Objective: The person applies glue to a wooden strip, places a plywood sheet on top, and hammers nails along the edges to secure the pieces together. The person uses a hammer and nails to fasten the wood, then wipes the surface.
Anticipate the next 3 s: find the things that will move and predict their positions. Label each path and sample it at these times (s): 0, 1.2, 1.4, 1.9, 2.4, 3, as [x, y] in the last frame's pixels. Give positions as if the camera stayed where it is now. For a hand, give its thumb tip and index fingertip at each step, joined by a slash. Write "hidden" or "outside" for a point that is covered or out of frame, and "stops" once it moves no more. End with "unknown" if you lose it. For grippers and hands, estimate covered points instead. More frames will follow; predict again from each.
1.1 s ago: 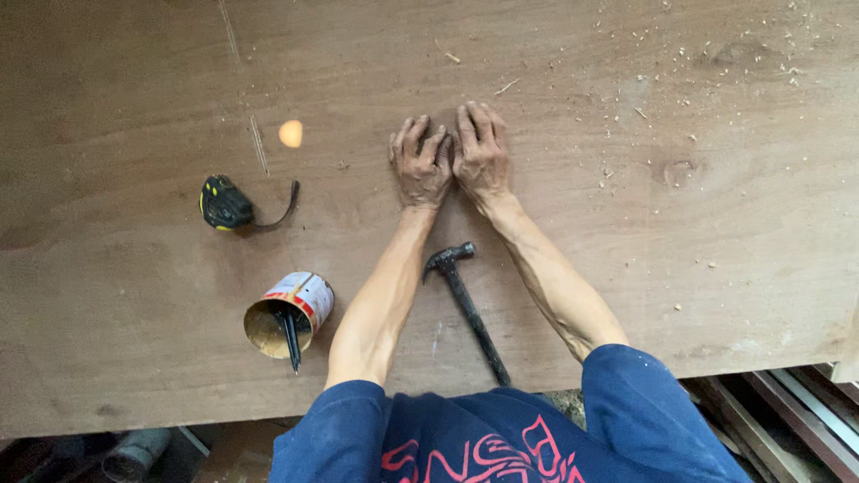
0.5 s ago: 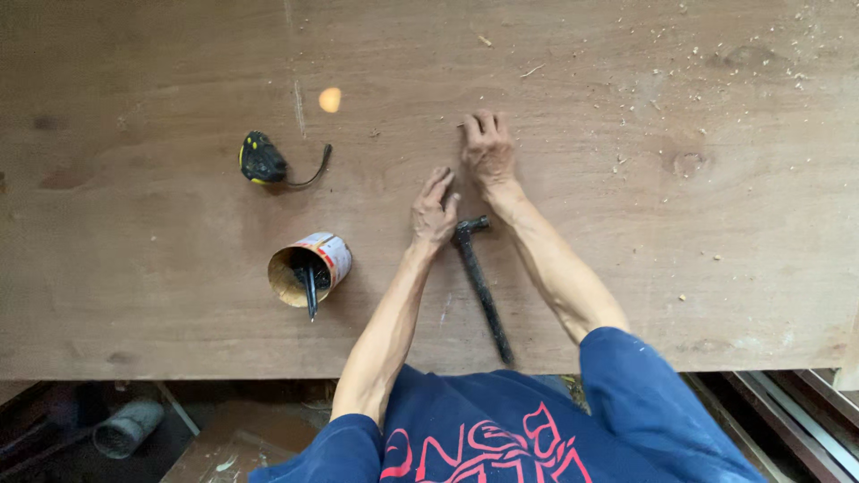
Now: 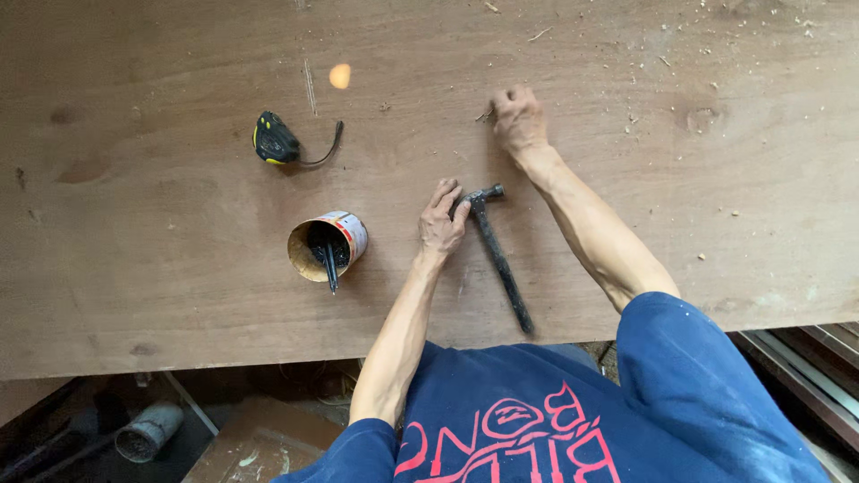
open tin can with red and white label: [327, 246] [327, 246] [327, 246] [327, 246] [327, 246] [370, 223]
left hand: [465, 205]/[459, 189] [467, 202]/[464, 196] [468, 201]/[465, 197] [469, 200]/[467, 193] [403, 256]/[388, 254] [381, 240]/[346, 219]
right hand: [505, 104]/[500, 95] [496, 118]/[504, 114] [502, 121]/[505, 120] [491, 134]/[498, 132] [401, 175]/[402, 174] [494, 119]/[494, 114]

